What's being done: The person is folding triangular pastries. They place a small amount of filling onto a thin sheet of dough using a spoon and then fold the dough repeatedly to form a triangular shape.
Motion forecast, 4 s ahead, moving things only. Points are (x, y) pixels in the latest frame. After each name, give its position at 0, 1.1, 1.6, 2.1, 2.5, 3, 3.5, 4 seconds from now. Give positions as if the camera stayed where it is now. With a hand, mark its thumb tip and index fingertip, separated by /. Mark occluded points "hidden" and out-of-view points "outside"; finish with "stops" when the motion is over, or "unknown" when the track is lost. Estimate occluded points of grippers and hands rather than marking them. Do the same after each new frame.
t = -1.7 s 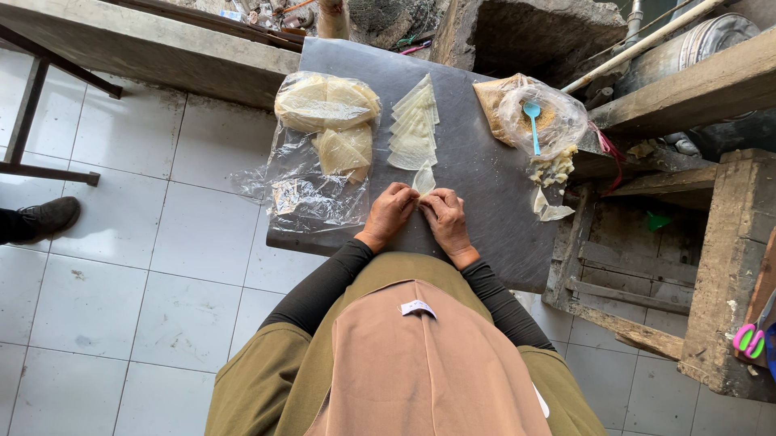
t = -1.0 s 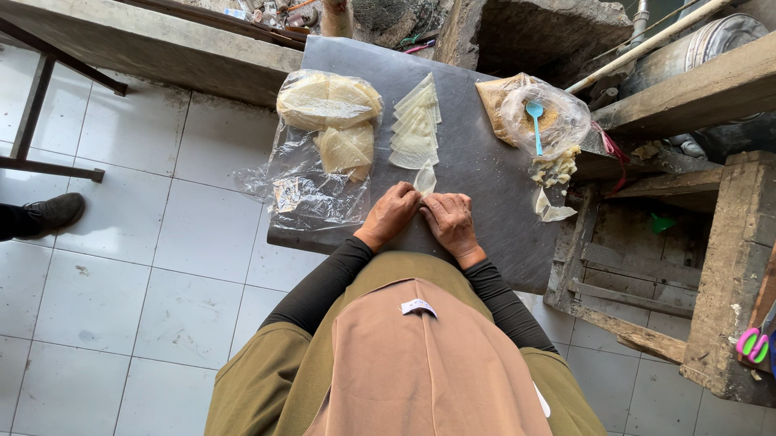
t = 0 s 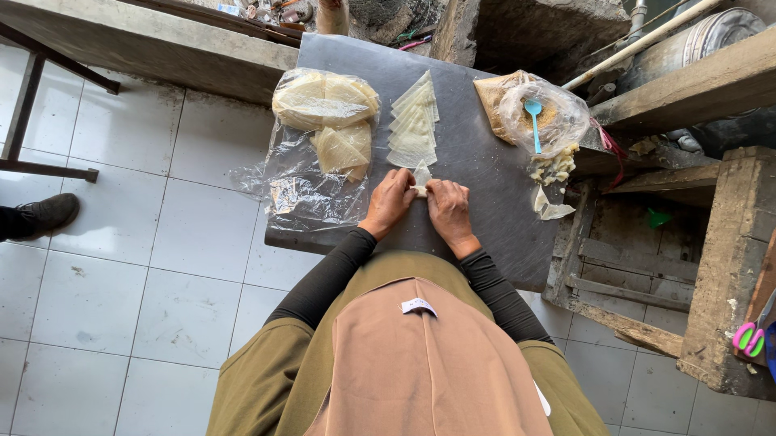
left hand: (414, 191)/(410, 183) (412, 206)/(409, 205) (411, 206)/(410, 203) (411, 205)/(409, 200) (412, 200)/(408, 196) (411, 197)/(407, 194) (411, 192)/(409, 188) (404, 189)/(407, 179)
right hand: (428, 191)/(428, 185) (421, 209)/(422, 204) (422, 208)/(422, 206) (419, 207)/(421, 204) (419, 206)/(421, 203) (422, 203)/(421, 197) (421, 207)/(424, 189) (415, 192)/(430, 159)

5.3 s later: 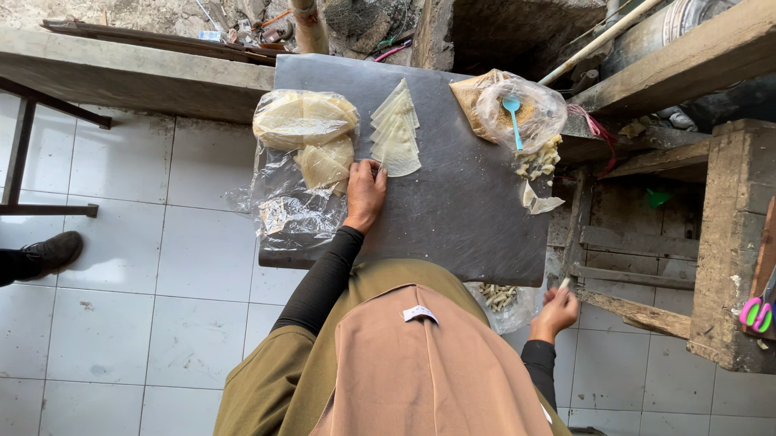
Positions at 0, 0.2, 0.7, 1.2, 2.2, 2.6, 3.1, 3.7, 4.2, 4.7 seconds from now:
thin triangular pastry wrapper: (564, 285) (544, 311) hidden hidden hidden hidden hidden hidden hidden hidden
thin triangular pastry wrapper: (398, 160) (400, 158) (456, 154) (421, 201) stops
small blue plastic spoon: (514, 117) (514, 117) (514, 117) (512, 120) (523, 125) (500, 166) (428, 215) (429, 216) (518, 143) (512, 119)
left hand: (385, 169)/(377, 166) (392, 165)/(385, 164) (441, 154)/(442, 155) (402, 209)/(399, 207) (394, 204)/(393, 206) (392, 210)/(388, 206) (391, 209)/(388, 207) (392, 210)/(388, 208) (393, 212)/(391, 209) (397, 212)/(396, 208)
right hand: (569, 284)/(562, 282) (561, 309)/(545, 310) (597, 273)/(599, 269) (517, 144)/(529, 140) (538, 149)/(535, 148) (519, 193)/(517, 192) (457, 229)/(458, 224) (459, 231)/(459, 224) (539, 175)/(539, 174) (481, 193)/(482, 187)

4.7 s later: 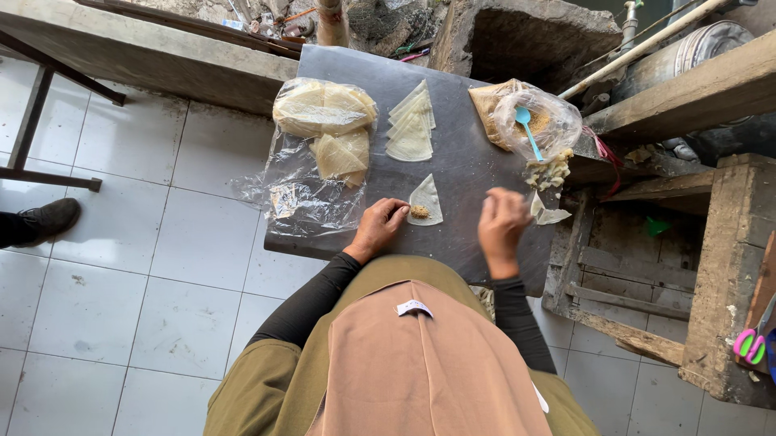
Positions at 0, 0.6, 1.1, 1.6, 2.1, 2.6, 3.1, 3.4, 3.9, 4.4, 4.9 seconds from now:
left hand: (406, 209)/(405, 206) (412, 215)/(413, 208) (415, 215)/(414, 209) (416, 216)/(416, 209) (418, 215)/(417, 209) (416, 213)/(416, 206) (416, 202)/(412, 191) stops
right hand: (491, 198)/(491, 192) (440, 218)/(436, 212) (429, 217)/(430, 210) (425, 221)/(423, 209) (426, 215)/(423, 207) (427, 209)/(426, 203) (427, 205)/(427, 197) (423, 208)/(423, 203) (419, 209)/(423, 202) (423, 202)/(425, 195) (424, 200)/(426, 194)

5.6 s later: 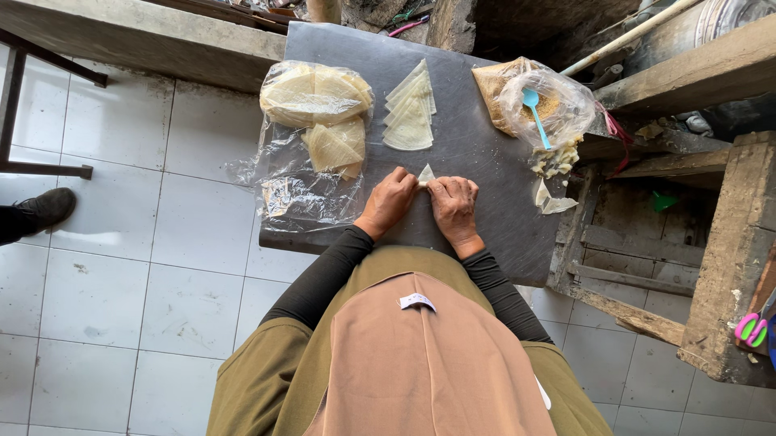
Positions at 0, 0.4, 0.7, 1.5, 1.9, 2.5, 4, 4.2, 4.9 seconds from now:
thin triangular pastry wrapper: (426, 178) (425, 176) (426, 198) (422, 181) (474, 202) (531, 300) hidden hidden hidden
thin triangular pastry wrapper: (407, 134) (407, 134) (407, 134) (407, 134) (407, 134) (407, 134) (469, 144) (433, 188) (424, 194)
left hand: (418, 187)/(413, 184) (414, 184)/(415, 177) (413, 205)/(418, 200) (413, 185)/(415, 177) (408, 176)/(404, 163) (392, 140)/(382, 136) (448, 141)/(446, 136) (415, 186)/(414, 183) (402, 197)/(400, 192)
right hand: (430, 189)/(429, 183) (430, 184)/(428, 177) (432, 211)/(430, 197) (421, 191)/(427, 175) (471, 209)/(480, 203) (537, 298)/(536, 298) (538, 139)/(550, 133) (541, 131)/(544, 130) (548, 141)/(546, 138)

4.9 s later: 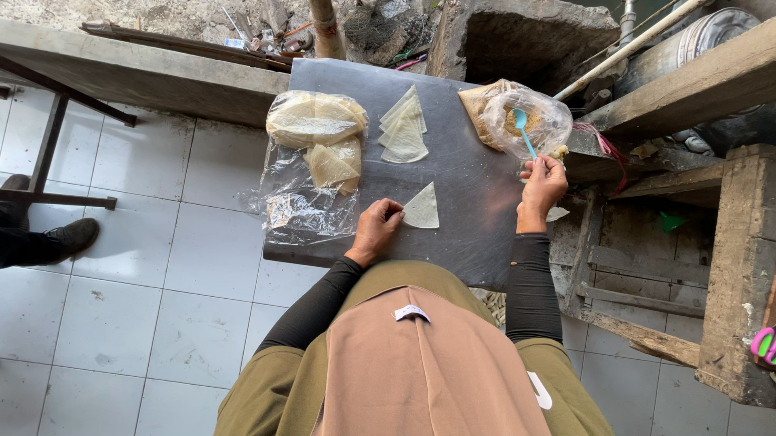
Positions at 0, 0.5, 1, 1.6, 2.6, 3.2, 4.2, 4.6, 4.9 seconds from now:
small blue plastic spoon: (525, 134) (518, 166) (438, 219) (434, 220) (521, 128) stops
left hand: (402, 213)/(399, 209) (400, 213)/(397, 209) (400, 214)/(396, 210) (399, 213)/(396, 209) (409, 215)/(409, 206) (416, 218)/(416, 210) (416, 225)/(419, 212) (418, 220)/(419, 211) (417, 218)/(418, 213)
right hand: (540, 156)/(538, 154) (537, 192)/(535, 187) (462, 235)/(463, 230) (460, 241)/(460, 235) (469, 216)/(469, 207) (439, 222)/(436, 216) (426, 222)/(424, 214) (425, 223)/(424, 213) (428, 216)/(427, 211)

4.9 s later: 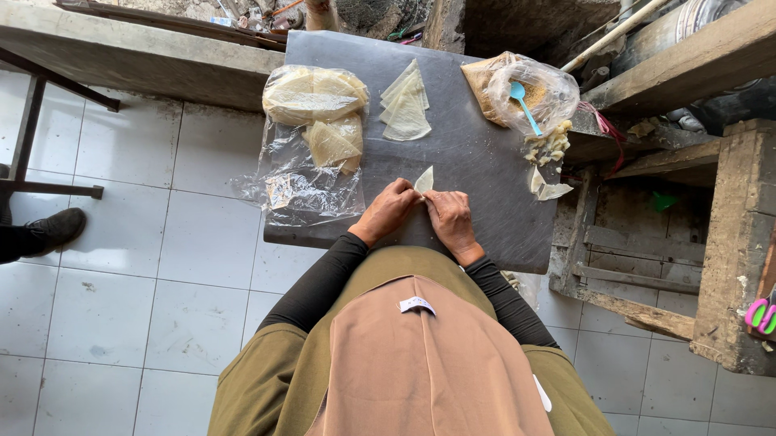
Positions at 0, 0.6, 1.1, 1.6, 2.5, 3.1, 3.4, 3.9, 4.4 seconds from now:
thin triangular pastry wrapper: (423, 185) (425, 186) (425, 184) (425, 186) (421, 184) (419, 179) (423, 166) (421, 167) (414, 179)
left hand: (416, 202)/(417, 196) (416, 193)/(413, 186) (412, 195)/(413, 192) (415, 193)/(412, 190) (414, 189)/(410, 186) (404, 177)/(405, 169) (403, 177)/(404, 167) (406, 179)/(407, 168) (411, 180)/(408, 166)
right hand: (428, 200)/(426, 194) (426, 201)/(426, 194) (421, 199)/(423, 193) (423, 197)/(425, 194) (422, 194)/(423, 189) (416, 197)/(428, 169) (415, 178)/(433, 145) (428, 176)/(428, 163) (422, 181)/(421, 177)

